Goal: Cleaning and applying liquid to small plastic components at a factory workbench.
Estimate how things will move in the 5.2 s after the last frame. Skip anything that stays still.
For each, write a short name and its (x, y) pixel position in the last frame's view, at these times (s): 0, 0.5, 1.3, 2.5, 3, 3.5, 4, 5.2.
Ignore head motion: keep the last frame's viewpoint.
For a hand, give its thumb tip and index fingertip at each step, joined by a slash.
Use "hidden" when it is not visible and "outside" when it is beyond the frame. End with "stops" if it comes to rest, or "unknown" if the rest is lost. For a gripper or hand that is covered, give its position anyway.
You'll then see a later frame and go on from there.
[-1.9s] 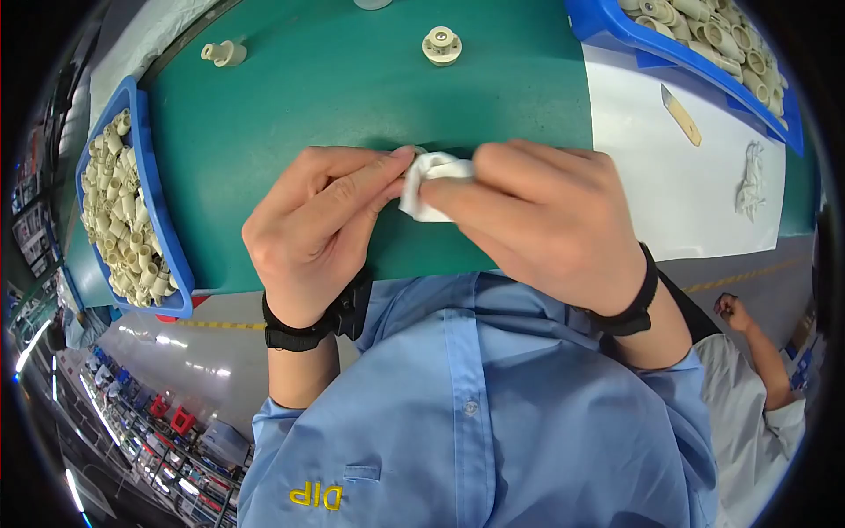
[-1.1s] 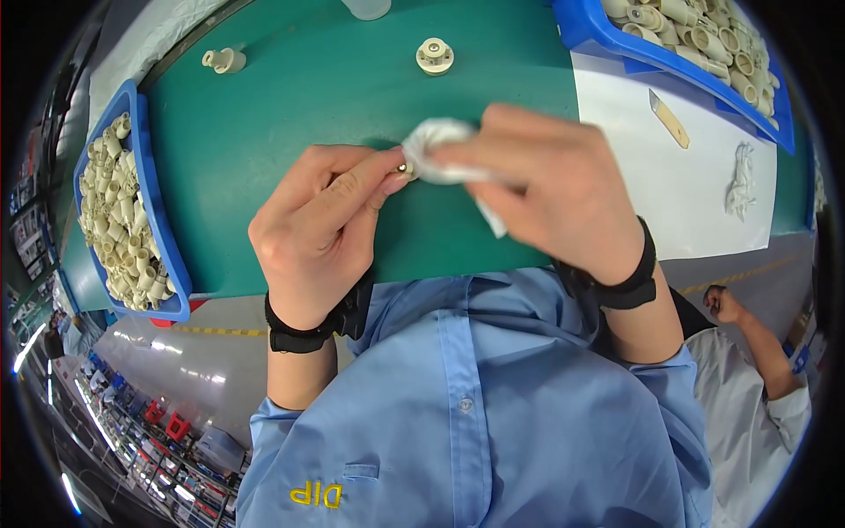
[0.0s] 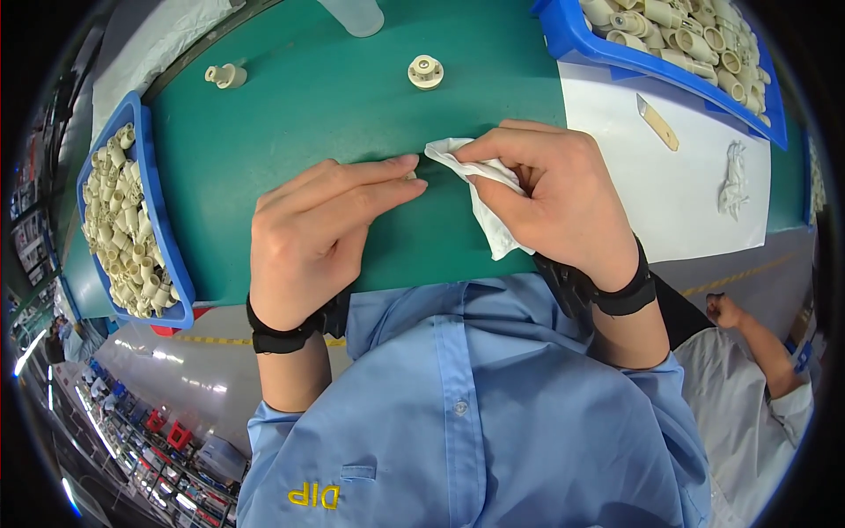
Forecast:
cream plastic lamp socket: (409, 174) (398, 183) (405, 184) (403, 186) (284, 154) (231, 140) stops
cream plastic lamp socket: (425, 71) (425, 71) (425, 71) (425, 71) (425, 71) (425, 71) (425, 78) (404, 187)
white wiping cloth: (482, 182) (423, 164) (434, 209) (436, 193) (531, 197) (564, 185) (542, 186) (447, 171)
left hand: (385, 191)/(409, 178) (399, 190)/(385, 171) (406, 192)/(388, 187) (400, 194)/(383, 192) (301, 161)/(276, 168) (234, 138)/(217, 123) (406, 85)/(423, 68) (393, 199)/(394, 170)
right hand: (488, 175)/(468, 153) (453, 183)/(410, 154) (483, 240)/(440, 215) (469, 214)/(443, 188) (552, 211)/(522, 180) (571, 195)/(556, 165) (555, 197)/(540, 171) (471, 222)/(435, 193)

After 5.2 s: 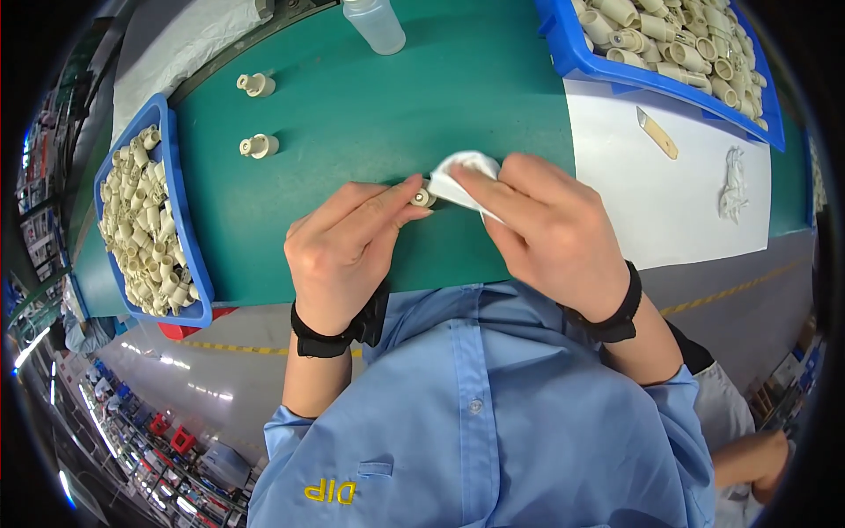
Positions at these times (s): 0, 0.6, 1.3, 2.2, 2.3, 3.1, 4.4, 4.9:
cream plastic lamp socket: (422, 195) (425, 195) hidden (418, 192) (410, 191) (410, 186) (423, 178) (228, 187)
white wiping cloth: (462, 181) (463, 147) (453, 194) (480, 226) (521, 200) (444, 192) (471, 172) (526, 186)
right hand: (484, 228)/(451, 200) (487, 168)/(468, 137) (492, 217)/(463, 199) (520, 245)/(489, 230) (541, 224)/(515, 202) (472, 220)/(441, 201) (483, 192)/(454, 175) (543, 180)/(525, 162)

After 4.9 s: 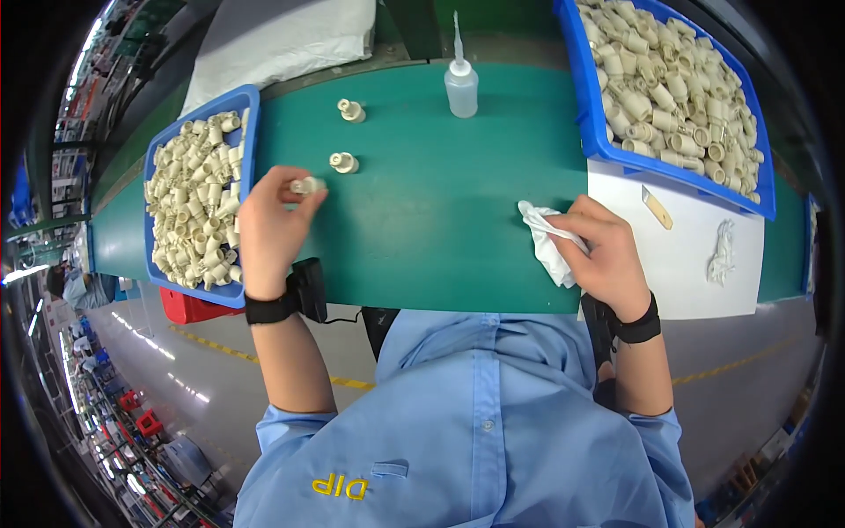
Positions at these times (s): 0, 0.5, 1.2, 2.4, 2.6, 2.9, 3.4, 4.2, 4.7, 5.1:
cream plastic lamp socket: (306, 186) (328, 134) (332, 126) stops
cream plastic lamp socket: hidden hidden (232, 206) (476, 183) (478, 194) (481, 199) (475, 179) (481, 186) (483, 193) (480, 194)
white wiping cloth: (549, 239) (545, 238) (532, 198) stops
translucent squeeze bottle with long nozzle: (462, 90) (462, 90) (462, 90) (641, 112) (650, 133) (649, 143) (650, 136) (637, 126) (628, 147) (630, 147)
left hand: (328, 198)/(312, 181) (350, 142)/(324, 125) (229, 217)/(228, 199) (464, 175)/(470, 162) (465, 185)/(472, 166) (472, 201)/(469, 178) (459, 169)/(463, 156) (465, 170)/(468, 159) (455, 163)/(457, 158) (469, 161)/(463, 164)
right hand: (562, 237)/(551, 221) (556, 230)/(547, 217) (560, 176)/(572, 130) (672, 108)/(615, 72) (710, 121)/(629, 73) (698, 125)/(612, 77) (728, 209)/(641, 115) (691, 163)/(625, 108) (679, 170)/(617, 129) (679, 180)/(632, 142)

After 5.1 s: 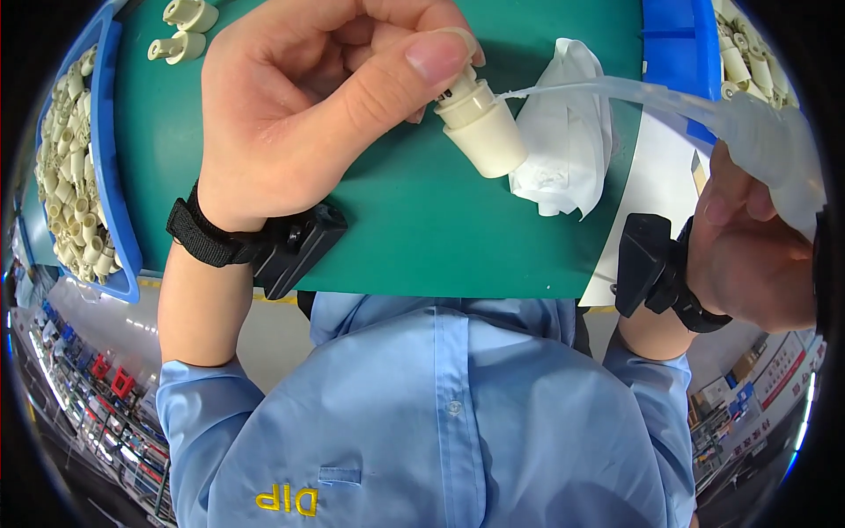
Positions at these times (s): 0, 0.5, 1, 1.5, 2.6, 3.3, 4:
cream plastic lamp socket: (475, 119) (475, 115) (475, 110) (476, 108) (477, 99) (481, 93) (486, 87)
translucent squeeze bottle with long nozzle: (779, 156) (774, 153) (773, 147) (771, 146) (764, 145) (762, 142) (761, 139)
left hand: (461, 44)/(438, 50) (448, 47)/(429, 51) (426, 46)/(427, 38) (421, 43)/(423, 33) (403, 68)/(415, 31) (406, 70)/(415, 35) (413, 78)/(428, 38)
right hand: (818, 268)/(784, 151) (808, 247)/(774, 146) (804, 213)/(771, 130) (799, 202)/(772, 136) (812, 217)/(787, 156) (813, 223)/(791, 160) unknown

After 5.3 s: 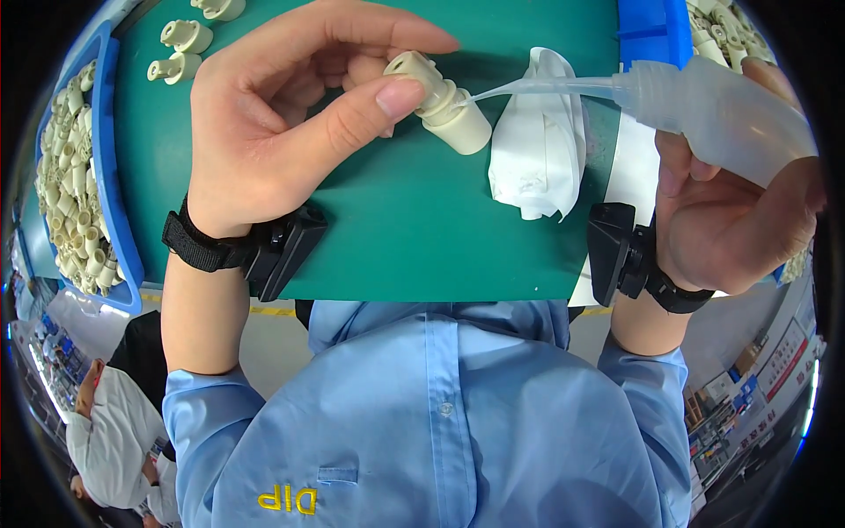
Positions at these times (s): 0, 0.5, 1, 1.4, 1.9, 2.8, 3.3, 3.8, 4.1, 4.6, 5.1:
left hand: (393, 91)/(413, 48) (387, 83)/(395, 46) (390, 86)/(396, 48) (387, 88)/(395, 46) (382, 91)/(399, 48) (380, 96)/(400, 52) (378, 95)/(395, 63) (379, 99)/(392, 73) (380, 103)/(386, 80) (376, 118)/(383, 95) (374, 118)/(374, 96)
right hand: (800, 200)/(748, 91) (801, 209)/(748, 89) (802, 208)/(743, 82) (801, 211)/(742, 77) (794, 198)/(727, 78) unknown

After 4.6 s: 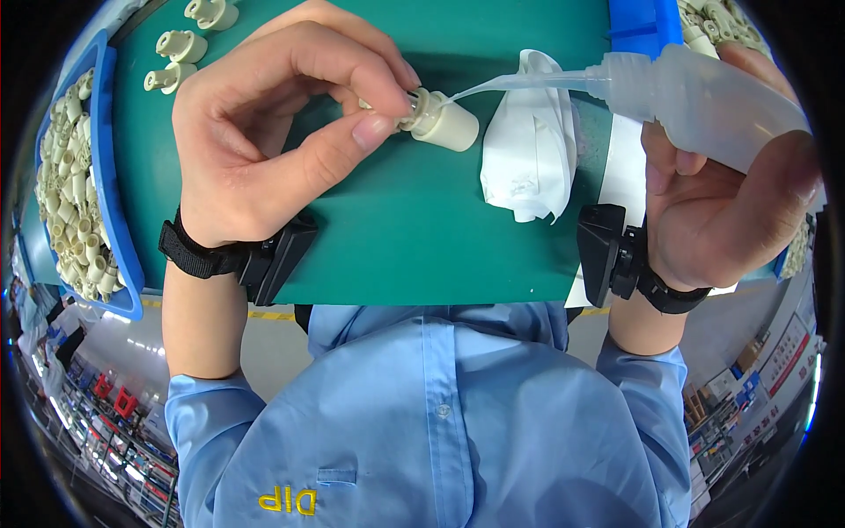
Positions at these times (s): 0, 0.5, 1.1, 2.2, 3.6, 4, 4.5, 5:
cream plastic lamp socket: (429, 116) (429, 116) (437, 117) (401, 103) (435, 89) (430, 89) (428, 85) outside
translucent squeeze bottle with long nozzle: (712, 104) (710, 105) (725, 115) hidden (298, 223) (300, 221) (301, 216) (303, 214)
left hand: (368, 123)/(375, 101) (365, 123)/(366, 102) (380, 133)/(369, 121) (391, 111)/(410, 83) (304, 245)/(288, 225) (303, 229)/(285, 213) (300, 220)/(285, 205) (302, 227)/(286, 210)

